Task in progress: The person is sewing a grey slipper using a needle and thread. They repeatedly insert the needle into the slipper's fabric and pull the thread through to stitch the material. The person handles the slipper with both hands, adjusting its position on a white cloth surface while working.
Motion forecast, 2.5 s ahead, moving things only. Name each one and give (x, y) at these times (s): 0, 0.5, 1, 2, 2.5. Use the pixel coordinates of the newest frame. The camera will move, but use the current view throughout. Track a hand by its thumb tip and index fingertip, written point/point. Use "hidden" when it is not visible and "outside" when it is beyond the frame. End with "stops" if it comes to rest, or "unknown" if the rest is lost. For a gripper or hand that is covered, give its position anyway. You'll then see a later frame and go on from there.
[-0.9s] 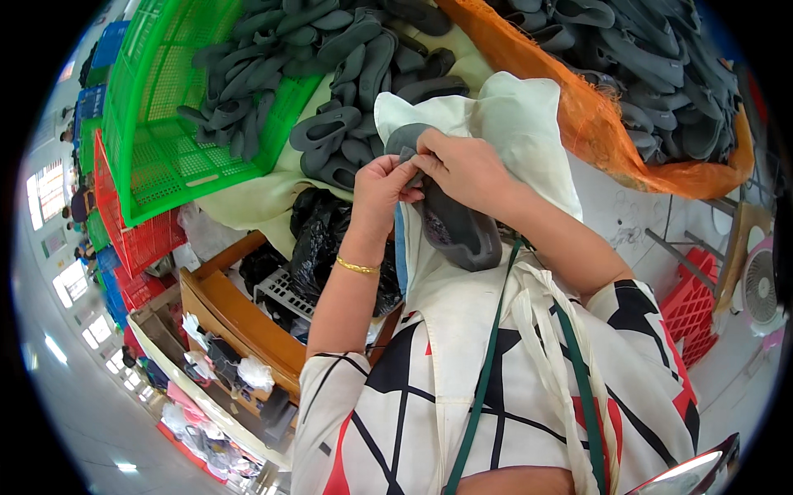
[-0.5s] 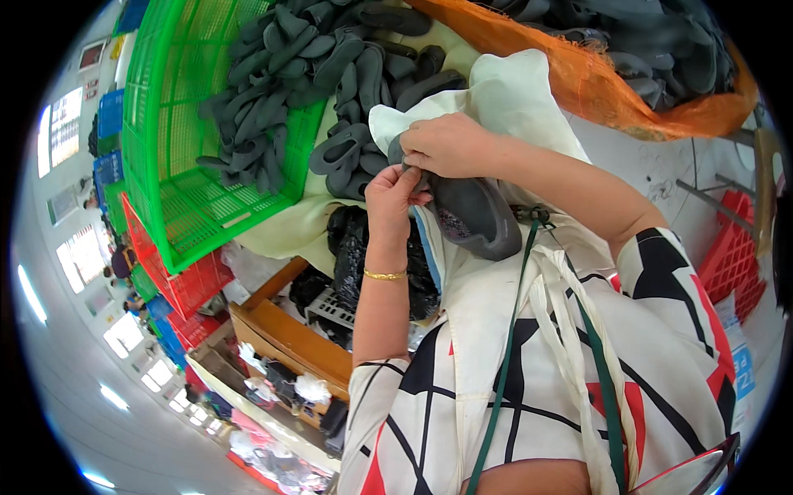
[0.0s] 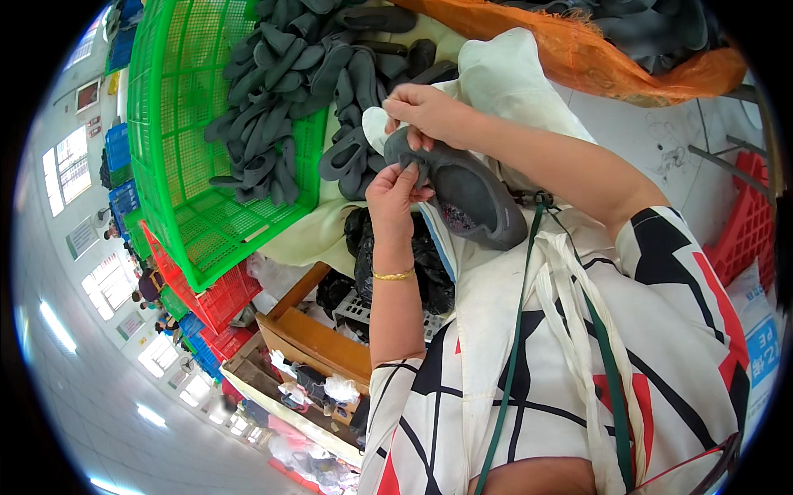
grey slipper: (460, 192) (458, 185) (454, 187) (439, 198) (488, 220)
sewing needle with thread: (392, 111) (460, 63) (443, 84) (403, 137) (504, 158)
left hand: (411, 165)/(417, 168) (403, 159)/(411, 166) (400, 174)/(392, 183) (405, 160)/(401, 139) (480, 177)/(481, 147)
right hand: (387, 102)/(396, 119) (460, 54)/(467, 64) (445, 136)/(434, 128) (409, 124)/(413, 140) (516, 156)/(511, 152)

